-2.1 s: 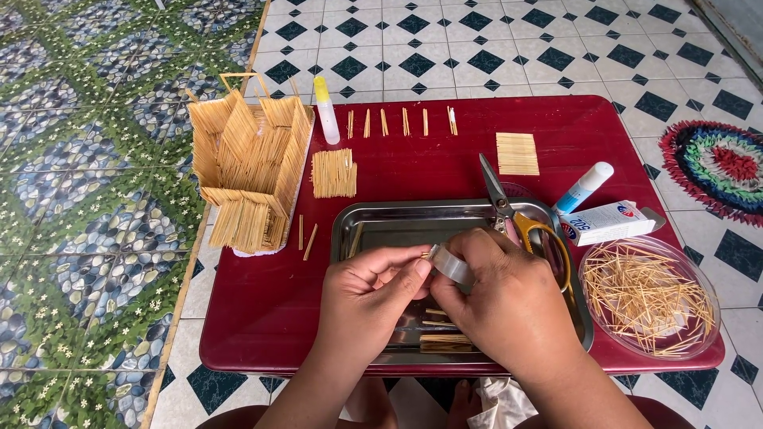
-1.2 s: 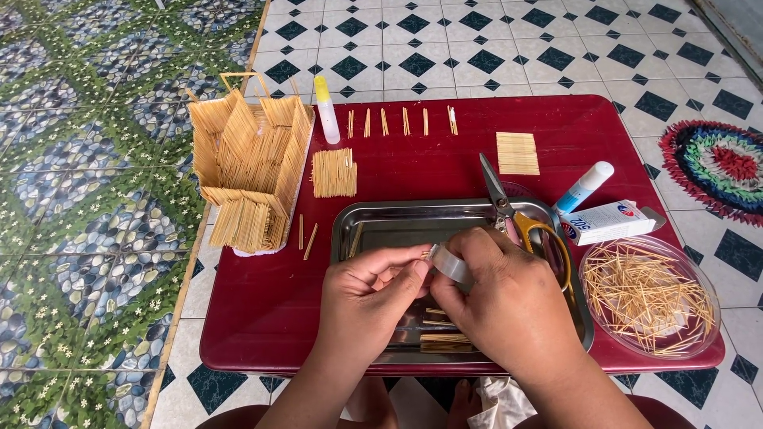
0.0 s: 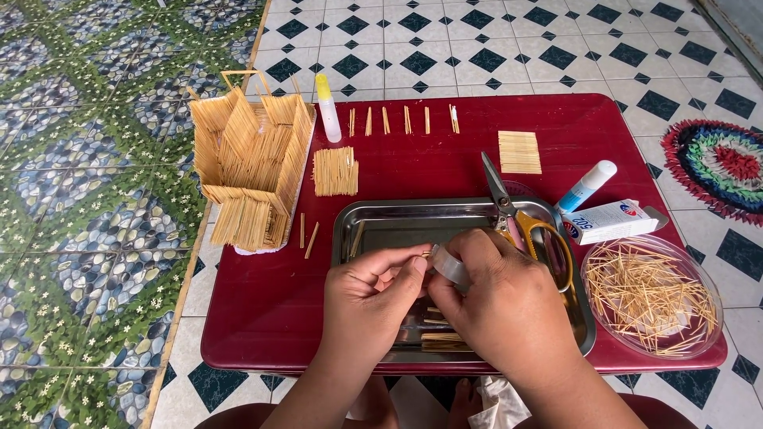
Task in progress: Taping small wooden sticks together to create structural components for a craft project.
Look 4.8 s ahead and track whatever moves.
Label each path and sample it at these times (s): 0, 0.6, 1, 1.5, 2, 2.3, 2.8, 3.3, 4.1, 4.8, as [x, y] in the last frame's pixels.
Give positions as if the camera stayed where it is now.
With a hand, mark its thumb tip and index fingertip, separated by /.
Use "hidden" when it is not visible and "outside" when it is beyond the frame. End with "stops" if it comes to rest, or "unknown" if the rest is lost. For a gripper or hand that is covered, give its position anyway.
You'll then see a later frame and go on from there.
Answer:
roll of clear tape: [451, 266] [451, 265] [457, 258] [452, 258] [448, 263] [441, 264] [439, 264] [436, 265] [438, 244] [450, 235]
small bunch of wooden sticks: [424, 255] [420, 253] [397, 269] [384, 258] [388, 259] [384, 260] [380, 260] [377, 261] [392, 254] [404, 247]
left hand: [422, 261]/[434, 250] [417, 256]/[426, 248] [383, 238]/[393, 248] [417, 253]/[416, 265] [420, 255]/[415, 270] [411, 254]/[408, 270] [406, 253]/[404, 268] [403, 257]/[403, 265] [377, 241]/[377, 244] [402, 245]/[399, 224]
right hand: [435, 269]/[456, 260] [440, 271]/[451, 262] [441, 264]/[455, 264] [442, 270]/[450, 261] [443, 277]/[454, 266] [438, 277]/[450, 261] [440, 275]/[449, 256] [438, 278]/[443, 259] [437, 262]/[447, 239] [445, 250]/[455, 237]

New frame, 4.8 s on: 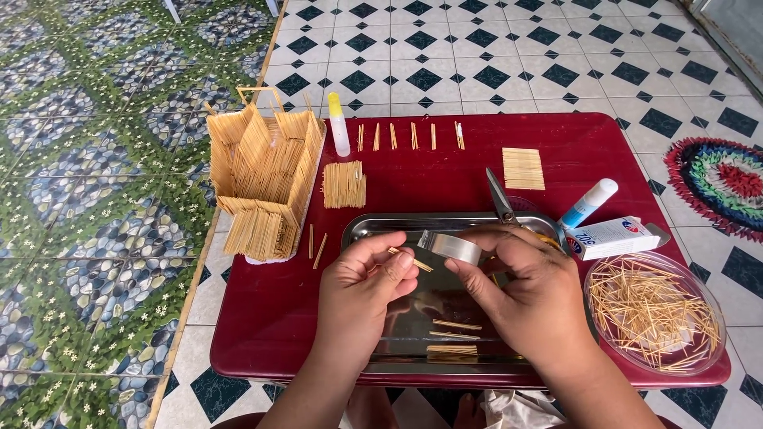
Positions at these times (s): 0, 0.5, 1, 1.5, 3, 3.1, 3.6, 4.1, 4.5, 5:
roll of clear tape: [457, 249] [453, 252] [447, 259] [448, 256] [444, 260] [442, 259] [439, 264] [441, 265] [445, 269] [450, 264]
left hand: [410, 257]/[407, 237] [404, 252]/[409, 240] [405, 254]/[411, 243] [404, 251]/[418, 244] [411, 256]/[421, 253] [410, 256]/[420, 252] [404, 257]/[415, 258] [399, 251]/[408, 254] [400, 253]/[409, 253] [385, 240]/[393, 242]
right hand: [451, 263]/[462, 251] [450, 266]/[456, 255] [446, 276]/[452, 258] [450, 271]/[452, 252] [451, 274]/[451, 248] [450, 274]/[451, 249] [446, 273]/[450, 258] [448, 271]/[451, 260] [455, 269]/[465, 268] [446, 274]/[460, 263]

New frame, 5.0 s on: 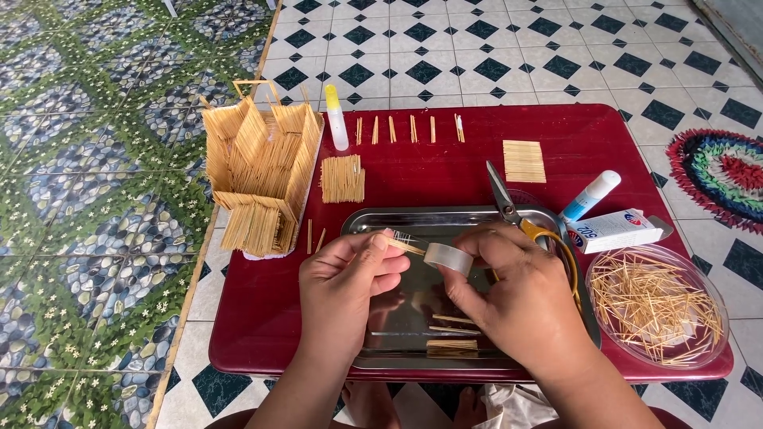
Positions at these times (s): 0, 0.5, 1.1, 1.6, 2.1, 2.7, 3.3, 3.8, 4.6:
roll of clear tape: [449, 259] [452, 257] [454, 257] [454, 257] [455, 256] [450, 259] [445, 261] [442, 260] [423, 267]
small bunch of wooden sticks: [403, 245] [407, 246] [407, 247] [407, 247] [407, 245] [397, 247] [394, 248] [391, 246] [382, 231]
left hand: [384, 235]/[392, 237] [384, 234]/[395, 237] [384, 235]/[392, 234] [383, 237]/[393, 239] [389, 234]/[396, 245] [406, 245]/[410, 261] [401, 245]/[404, 258] [398, 244]/[401, 258] [386, 230]/[390, 240]
right hand: [445, 269]/[460, 257] [458, 261]/[474, 256] [460, 260]/[476, 255] [459, 261]/[471, 250] [463, 262]/[473, 253] [455, 263]/[469, 255] [448, 264]/[461, 260] [450, 264]/[461, 261] [409, 295]/[438, 272]

